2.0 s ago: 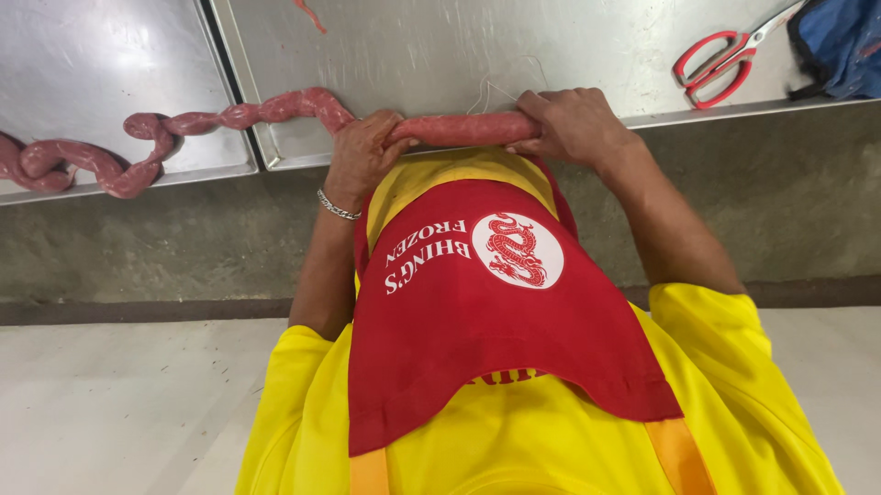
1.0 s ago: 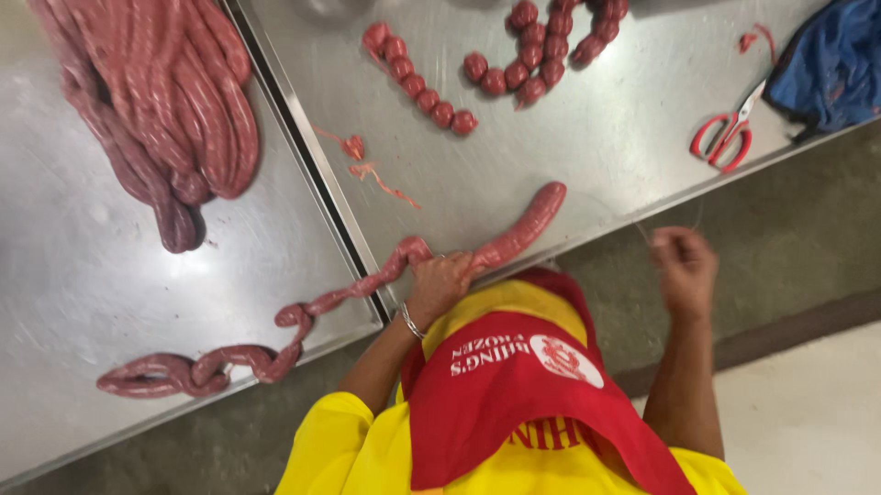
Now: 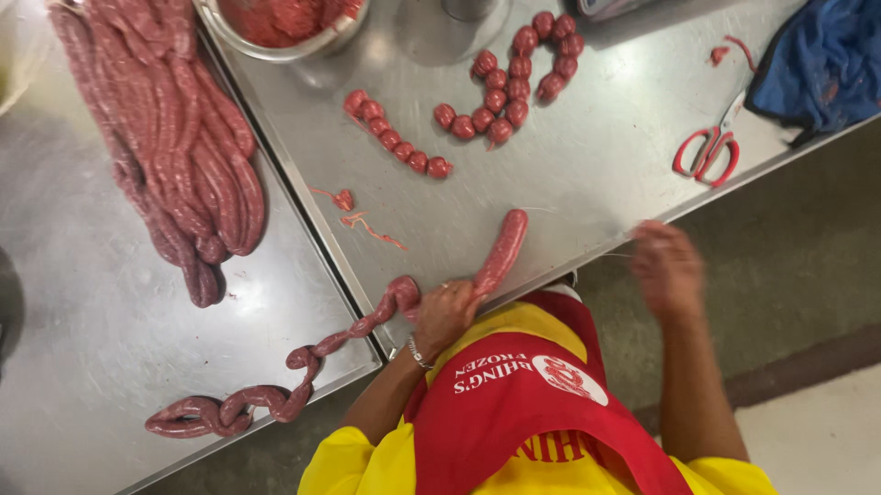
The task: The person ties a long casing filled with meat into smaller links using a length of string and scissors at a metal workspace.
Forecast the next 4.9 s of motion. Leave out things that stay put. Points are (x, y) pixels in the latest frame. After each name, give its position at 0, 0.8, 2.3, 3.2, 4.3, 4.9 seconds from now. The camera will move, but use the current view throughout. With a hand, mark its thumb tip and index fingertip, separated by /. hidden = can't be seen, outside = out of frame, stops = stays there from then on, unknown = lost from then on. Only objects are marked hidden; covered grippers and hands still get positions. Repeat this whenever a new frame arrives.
long meat-filled sausage casing: (402, 290) (379, 310) (363, 305) (369, 296) stops
thin white string: (617, 253) (524, 243) (598, 314) (506, 281) (614, 283) (501, 287)
left hand: (481, 296)/(470, 287) (473, 254)/(485, 260) (466, 282)/(471, 247) (465, 253)/(468, 275) (466, 248)/(473, 268) (470, 249)/(483, 257)
right hand: (657, 241)/(652, 224) (559, 267)/(559, 228) (631, 321)/(629, 326) (511, 310)/(502, 265) (666, 253)/(657, 235) (526, 300)/(511, 296)

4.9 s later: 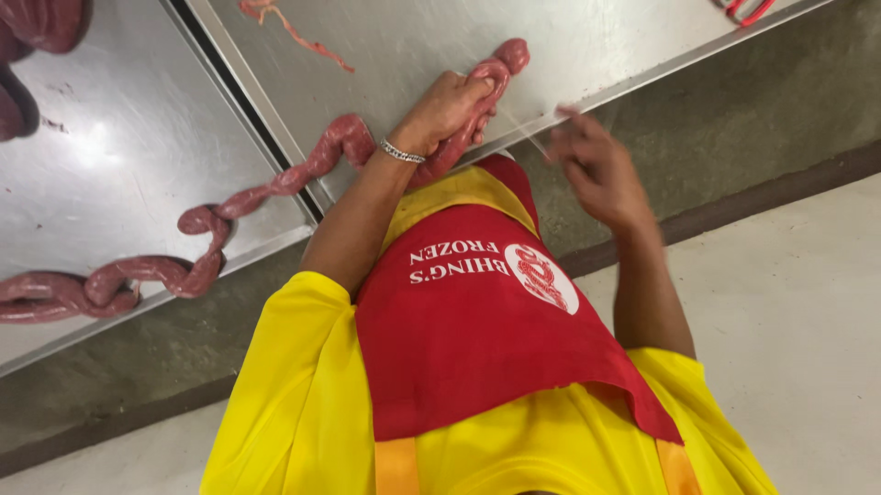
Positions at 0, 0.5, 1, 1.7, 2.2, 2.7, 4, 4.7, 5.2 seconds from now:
long meat-filled sausage casing: (346, 131) (350, 135) (348, 130) (340, 140) (333, 151) (324, 146) (334, 200) (335, 177) (332, 188)
thin white string: (534, 140) (616, 207) (628, 104) (625, 130) (620, 163) (694, 178) (759, 137) (716, 132) (684, 128)
left hand: (492, 81)/(505, 95) (493, 82)/(497, 102) (490, 100)/(497, 79) (518, 87)/(499, 89) (497, 71)/(491, 102) (463, 65)/(470, 82) (449, 100)/(458, 126) (447, 118)/(452, 111) (440, 109)/(450, 133)
right hand: (563, 161)/(547, 153) (622, 251)/(613, 258) (698, 85)/(698, 54) (546, 158)/(552, 115) (740, 217)/(721, 201) (654, 203)/(651, 210) (615, 217)/(614, 221) (477, 135)/(418, 106) (643, 194)/(620, 185)

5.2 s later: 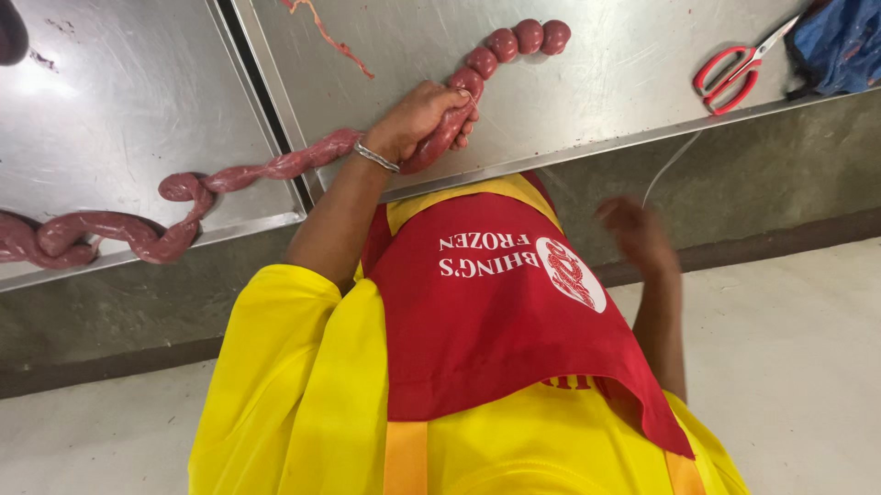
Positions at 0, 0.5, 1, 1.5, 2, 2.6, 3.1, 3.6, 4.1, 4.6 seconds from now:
long meat-filled sausage casing: (339, 142) (319, 156) (326, 148) (325, 158) (319, 163) (312, 160) (324, 161) (313, 159) (315, 163) (329, 174)
thin white string: (665, 168) (608, 185) (595, 179) (579, 172) (596, 191) (602, 130) (506, 143) (629, 147) (455, 43) (483, 130)
left hand: (467, 91)/(470, 118) (463, 103)/(466, 96) (442, 97)/(442, 106) (453, 97)/(449, 119) (433, 98)/(433, 113) (422, 94)/(430, 101) (438, 83)/(436, 99) (444, 93)/(451, 111) (429, 80)/(454, 99) (445, 73)/(452, 87)
right hand: (620, 220)/(601, 208) (648, 207)/(641, 209) (455, 141)/(413, 97) (641, 178)/(635, 174) (634, 214)/(631, 216) (474, 138)/(447, 81) (617, 235)/(609, 236) (723, 120)/(709, 115) (492, 100)/(469, 12) (533, 183)/(514, 152)

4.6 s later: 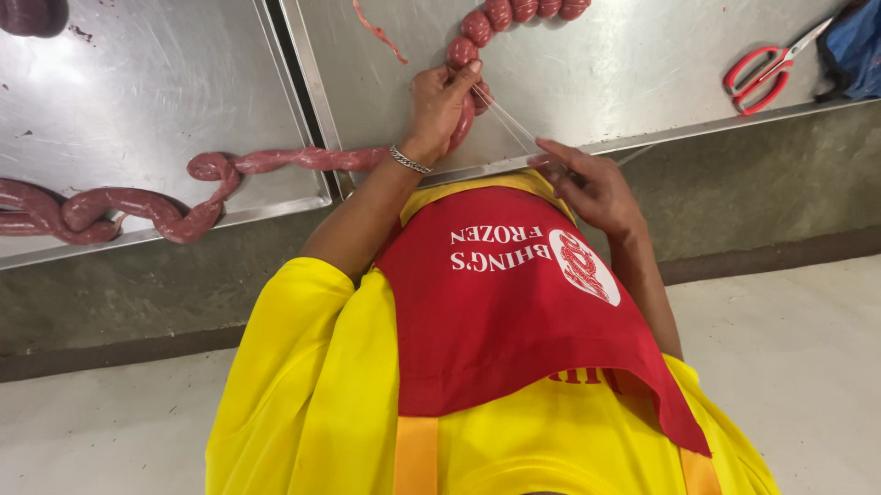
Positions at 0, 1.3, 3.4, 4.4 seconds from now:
long meat-filled sausage casing: (351, 159) (349, 157) (353, 137) (347, 146)
thin white string: (512, 127) (531, 122) hidden (656, 162)
right hand: (558, 183)/(541, 151) (573, 160)/(558, 149) unknown

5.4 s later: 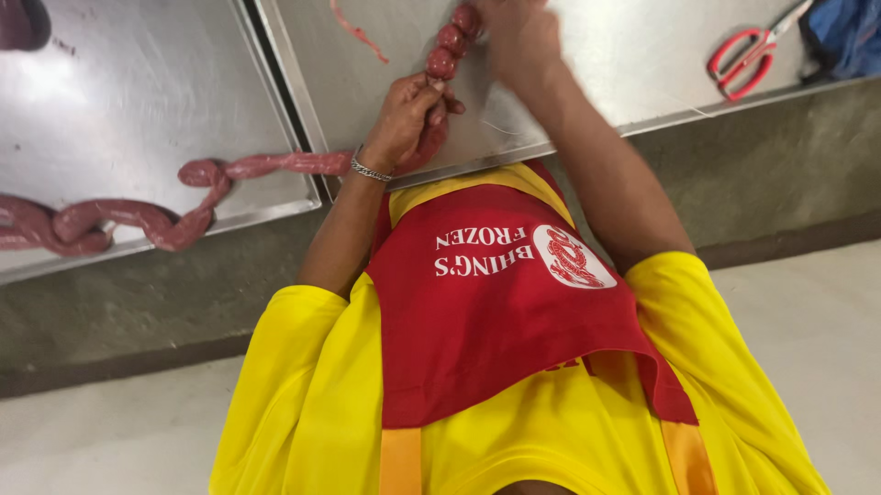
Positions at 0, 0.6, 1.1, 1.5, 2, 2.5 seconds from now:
thin white string: (498, 129) (462, 141) (516, 153) (609, 202) (499, 131) (499, 131)
left hand: (439, 83)/(447, 96) (411, 66)/(458, 85) (442, 79)/(452, 83) (446, 79)/(456, 89) (433, 150)/(408, 89) (423, 139)/(394, 134)
right hand: (502, 42)/(487, 18) (516, 174)/(467, 172) (581, 183)/(584, 163) (714, 255)/(718, 255) (586, 65)/(585, 49) (525, 32)/outside

